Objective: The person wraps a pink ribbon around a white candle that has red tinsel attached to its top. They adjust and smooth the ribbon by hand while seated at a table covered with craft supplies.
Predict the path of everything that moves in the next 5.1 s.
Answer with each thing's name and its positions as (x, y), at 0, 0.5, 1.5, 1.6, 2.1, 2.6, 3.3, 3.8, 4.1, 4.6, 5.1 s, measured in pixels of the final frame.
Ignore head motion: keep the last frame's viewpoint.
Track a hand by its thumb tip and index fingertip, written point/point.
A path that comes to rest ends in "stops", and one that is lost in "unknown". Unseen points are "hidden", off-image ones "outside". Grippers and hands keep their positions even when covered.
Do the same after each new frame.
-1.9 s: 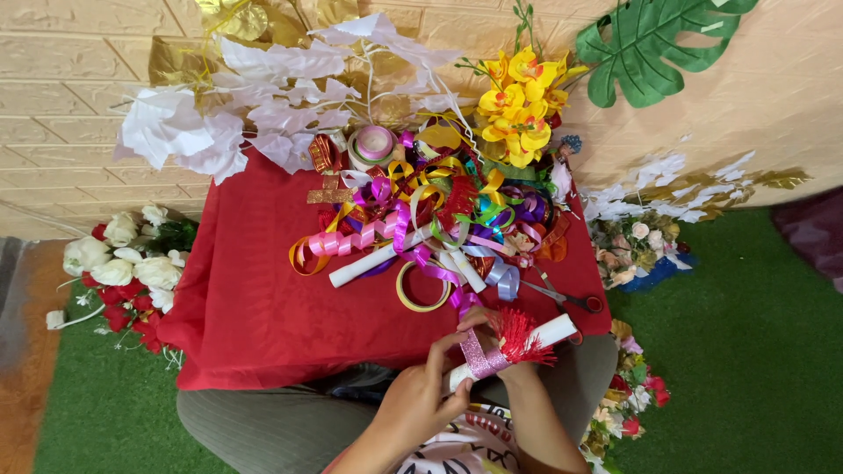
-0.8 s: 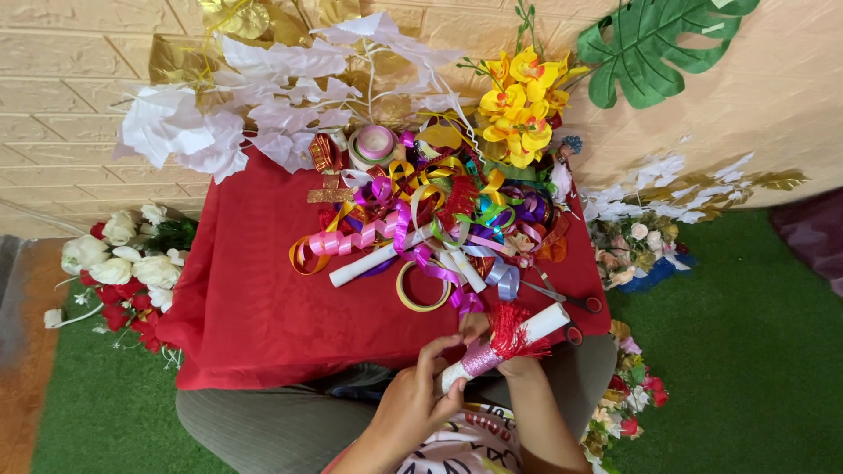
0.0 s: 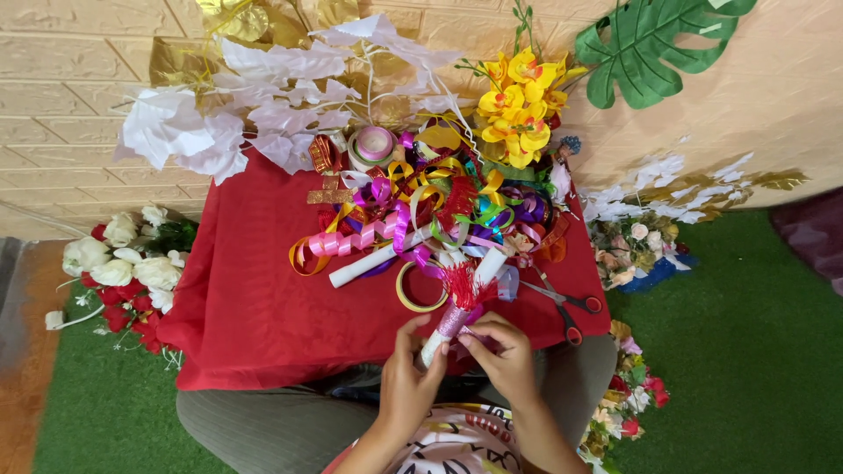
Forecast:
white candle with red tinsel: (462, 307) (458, 305) (443, 292) (445, 292) (446, 299) (442, 297) (447, 293) (447, 298) (439, 292) (453, 293) (452, 298)
left hand: (445, 348)/(427, 321) (453, 350)/(450, 351) (437, 338)/(436, 332) (439, 339)/(435, 331) (438, 342)/(421, 310) (438, 340)/(423, 312) (433, 337)/(439, 326) (446, 343)/(431, 333) (424, 336)/(427, 309) (442, 342)/(442, 317) (451, 348)/(453, 338)

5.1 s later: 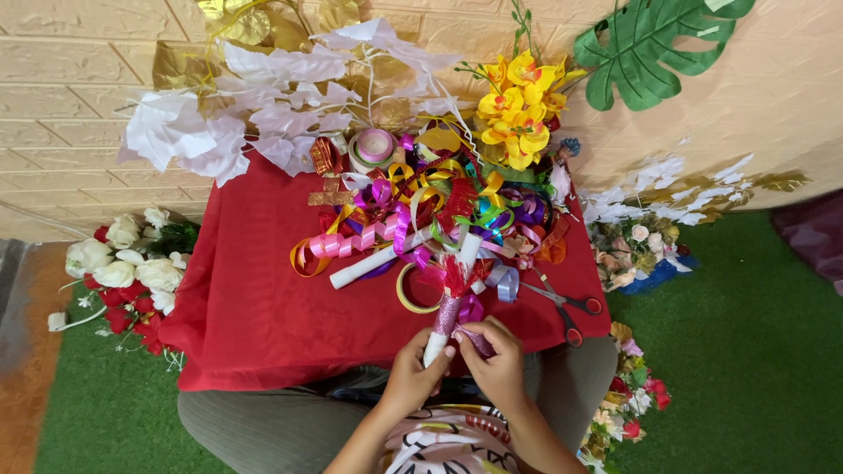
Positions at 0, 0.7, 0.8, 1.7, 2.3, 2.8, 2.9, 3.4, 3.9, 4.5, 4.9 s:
left hand: (451, 349)/(453, 339) (444, 343)/(446, 330) (445, 344)/(444, 329) (428, 338)/(402, 301) (440, 339)/(440, 315) (439, 341)/(440, 338) (444, 343)/(439, 338) (434, 341)/(443, 340) (445, 344)/(443, 331) (450, 347)/(439, 328) (449, 347)/(438, 326)

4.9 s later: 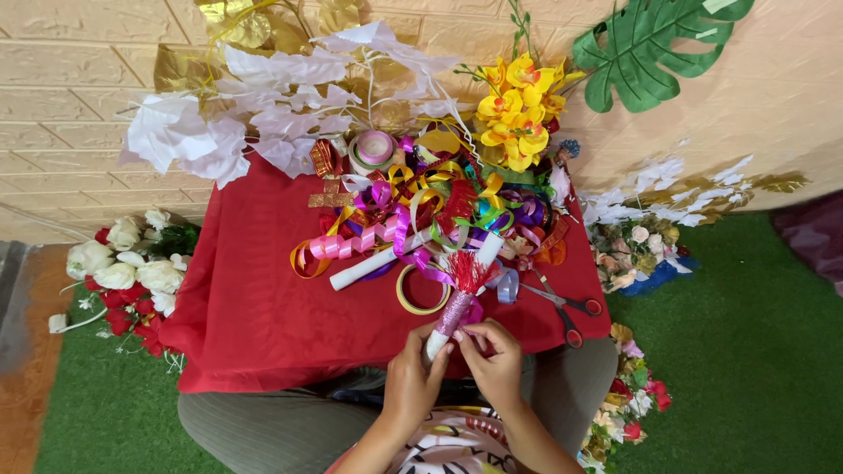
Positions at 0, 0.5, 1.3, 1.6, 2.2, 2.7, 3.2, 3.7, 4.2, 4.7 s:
white candle with red tinsel: (462, 298) (467, 292) (440, 287) (442, 291) (457, 298) (460, 300) (441, 290) (385, 271) stops
pink glitter ribbon: (453, 313) (456, 312) (432, 308) (435, 310) (449, 315) (451, 319) (434, 312) (385, 287) stops
left hand: (449, 348)/(438, 327) (449, 345)/(438, 317) (430, 338)/(422, 329) (430, 335)/(436, 339) (439, 342)/(444, 352) (437, 339)/(438, 366) (415, 327)/(431, 352) (369, 303)/(399, 317) stops
right hand: (458, 333)/(460, 336) (462, 332)/(462, 334) (463, 349)/(440, 322) (458, 336)/(445, 326) (448, 335)/(444, 323) (446, 340)/(446, 325) (451, 325)/(447, 317) (476, 313)/(468, 311) (470, 317)/(463, 317) (532, 302)/(531, 293)

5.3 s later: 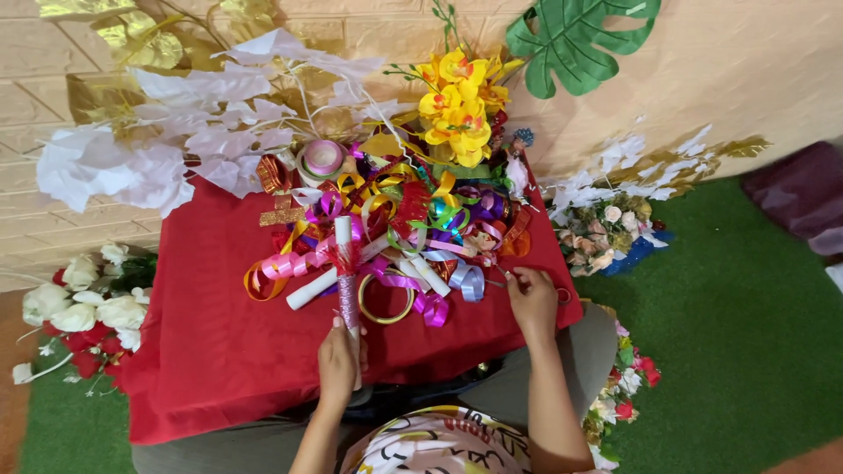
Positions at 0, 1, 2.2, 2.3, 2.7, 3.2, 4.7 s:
white candle with red tinsel: (348, 287) (374, 282) (396, 285) (396, 285) (396, 287) (398, 287) (402, 282)
pink glitter ribbon: (348, 302) (370, 303) (390, 302) (390, 302) (391, 302) (393, 301) (386, 316)
left hand: (333, 320)/(366, 334) (363, 322)/(374, 343) (385, 325)/(385, 320) (385, 324)/(385, 319) (388, 326)/(387, 320) (398, 332)/(388, 319) (386, 324)/(391, 320)
right hand: (511, 276)/(513, 270) (514, 273)/(512, 272) (393, 322)/(389, 319) (397, 322)/(394, 320) (406, 322)/(403, 322) (409, 318)/(406, 319) (388, 317)/(390, 319)

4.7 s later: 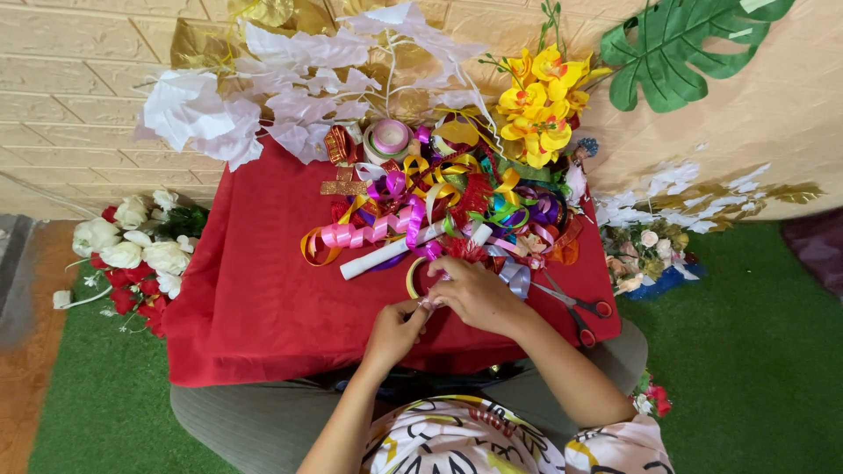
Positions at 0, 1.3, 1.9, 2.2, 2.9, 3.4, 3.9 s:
white candle with red tinsel: (450, 269) (454, 276) (451, 272) (452, 272) (453, 274) (439, 274) (403, 259)
pink glitter ribbon: (431, 299) (431, 305) (428, 305) (430, 303) (431, 295) (431, 288) (398, 277)
left hand: (427, 307)/(431, 305) (433, 316)/(434, 303) (429, 312)/(433, 304) (427, 311)/(430, 301) (428, 312)/(429, 302) (419, 307)/(428, 306) (386, 314)/(403, 297)
right hand: (436, 300)/(437, 303) (435, 307)/(426, 295) (439, 305)/(444, 305) (438, 302)/(442, 305) (433, 308)/(438, 309) (435, 304)/(425, 301) (454, 304)/(452, 302)

